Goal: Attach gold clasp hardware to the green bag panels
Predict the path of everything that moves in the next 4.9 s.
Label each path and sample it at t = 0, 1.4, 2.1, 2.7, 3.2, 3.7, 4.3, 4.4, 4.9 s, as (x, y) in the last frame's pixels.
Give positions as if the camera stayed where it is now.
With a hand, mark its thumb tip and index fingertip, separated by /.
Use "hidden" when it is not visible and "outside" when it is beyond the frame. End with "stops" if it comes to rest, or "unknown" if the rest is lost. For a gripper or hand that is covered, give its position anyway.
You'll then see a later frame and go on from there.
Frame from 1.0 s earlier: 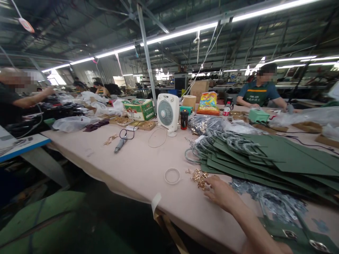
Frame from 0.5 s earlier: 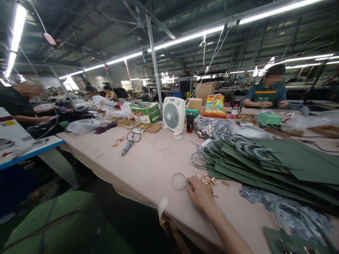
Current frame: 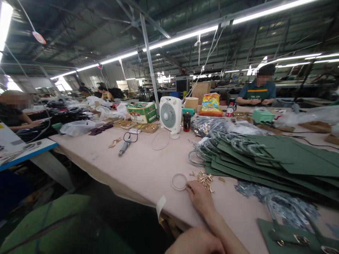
white tape roll: (179, 182) (187, 187) (187, 185) (181, 180) (177, 176) stops
gold clasp: hidden hidden hidden hidden hidden (220, 191) (293, 224) stops
left hand: outside (196, 195)/(198, 199) (195, 194)/(197, 197) (189, 184)/(191, 173) (214, 193)/(215, 194) (220, 194)/(224, 195) (290, 225)/(293, 223) (289, 225)/(295, 225) (291, 226)/(299, 227)
right hand: (189, 188)/(186, 188) (200, 197)/(198, 198) (205, 202)/(201, 205) (303, 233)/(302, 229) (296, 231)/(295, 227) (298, 231)/(295, 226) (318, 235)/(309, 229) (310, 231)/(302, 225) (301, 229)/(295, 227)

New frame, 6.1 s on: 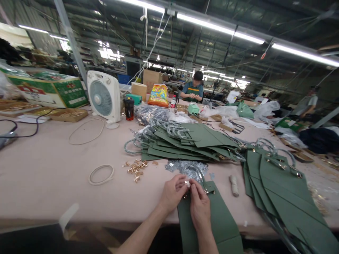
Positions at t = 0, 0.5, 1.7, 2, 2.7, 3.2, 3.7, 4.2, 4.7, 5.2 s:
gold clasp: (188, 183) (188, 183) (191, 185) (191, 191) (192, 189) (195, 188) (190, 183) (194, 185) (191, 186) (191, 190)
left hand: (188, 187)/(187, 178) (188, 191)/(189, 180) (192, 192)/(191, 183) (191, 191)/(190, 185) (194, 193)/(194, 187) (194, 194)/(193, 182) (188, 185)/(192, 181) (191, 190)/(196, 183) (189, 190)/(192, 183) (191, 189)/(194, 189)
right hand: (193, 186)/(191, 180) (190, 188)/(187, 183) (193, 186)/(189, 182) (193, 187)/(190, 191) (195, 186)/(191, 189) (199, 185)/(195, 186) (191, 189)/(189, 183) (196, 190)/(195, 185) (194, 192)/(194, 189) (195, 196)/(193, 194)

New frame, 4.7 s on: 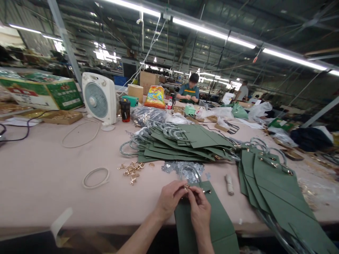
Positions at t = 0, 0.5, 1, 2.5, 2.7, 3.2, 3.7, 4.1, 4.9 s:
green bag panel with handle: (207, 222) (207, 222) (207, 222) (202, 234) (203, 235) (203, 233) (204, 231) (205, 226) (204, 223)
gold clasp: (186, 186) (187, 190) (189, 192) (212, 195) (203, 201) (202, 187) stops
left hand: (185, 190)/(188, 183) (187, 190)/(189, 189) (188, 193)/(192, 190) (188, 194)/(187, 181) (188, 198)/(187, 187) (184, 188)/(185, 188) (177, 178)/(181, 176) (183, 179)/(183, 178) (188, 184)/(189, 183)
right hand: (190, 193)/(189, 190) (191, 196)/(189, 194) (192, 192)/(189, 192) (213, 201)/(212, 193) (205, 206)/(202, 199) (203, 189)/(202, 184) (203, 193)/(200, 188) stops

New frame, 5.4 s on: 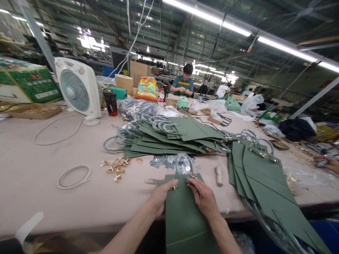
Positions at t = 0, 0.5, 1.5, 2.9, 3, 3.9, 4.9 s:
green bag panel with handle: (189, 217) (189, 218) (189, 220) (190, 223) (193, 224) (191, 223) (193, 219)
left hand: (178, 181)/(181, 184) (177, 180)/(179, 183) (176, 179)/(178, 180) (179, 188)/(176, 183) (180, 186)/(176, 181) (178, 185)/(176, 181) (178, 182)/(185, 187)
right hand: (193, 186)/(187, 179) (191, 186)/(184, 182) (192, 187)/(184, 180) (191, 199)/(183, 184) (192, 199)/(184, 184) (204, 187)/(202, 175) (201, 180)/(198, 180)

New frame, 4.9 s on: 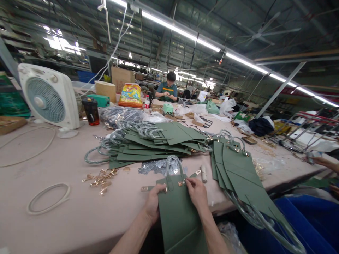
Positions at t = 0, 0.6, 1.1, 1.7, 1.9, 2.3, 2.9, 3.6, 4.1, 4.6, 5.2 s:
green bag panel with handle: (182, 218) (177, 226) outside outside (205, 251) (186, 232) (181, 215) (180, 201) (178, 212) stops
small silver backing plate: hidden hidden hidden hidden hidden hidden hidden hidden (177, 164) (187, 161) (180, 186)
left hand: (166, 185)/(173, 189) (166, 186)/(175, 185) outside/(206, 197) (180, 206)/(181, 197) (172, 200)/(169, 191) (161, 196)/(157, 182) (188, 201)/(183, 187) (184, 199)/(183, 186) (184, 198)/(182, 185) stops
right hand: (187, 180)/(185, 181) (180, 209)/(186, 192) (216, 235)/(220, 209) (225, 206)/(218, 198) (213, 198)/(208, 185) (196, 193)/(200, 182) (197, 194)/(200, 185) (185, 168)/(182, 166) (176, 172)/(176, 170) (187, 164)/(187, 164) (182, 186)/(181, 189)

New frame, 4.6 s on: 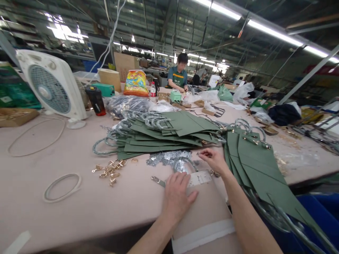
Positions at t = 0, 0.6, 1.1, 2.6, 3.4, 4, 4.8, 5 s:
small silver backing plate: (199, 154) (191, 180) (191, 181) stops
left hand: (195, 192)/(192, 177) (196, 194)/(192, 178) (197, 194)/(193, 179) (188, 177)/(188, 178) (187, 182)/(188, 177) (184, 183)/(188, 176) (184, 181)/(189, 176) (186, 180)/(189, 175)
right hand: (199, 156)/(199, 156) (194, 181)/(193, 184) (194, 181)/(193, 184) (194, 185)/(191, 187) (193, 183)/(191, 182) (204, 159)/(202, 158) (195, 164)/(196, 164) (196, 162)/(196, 162)

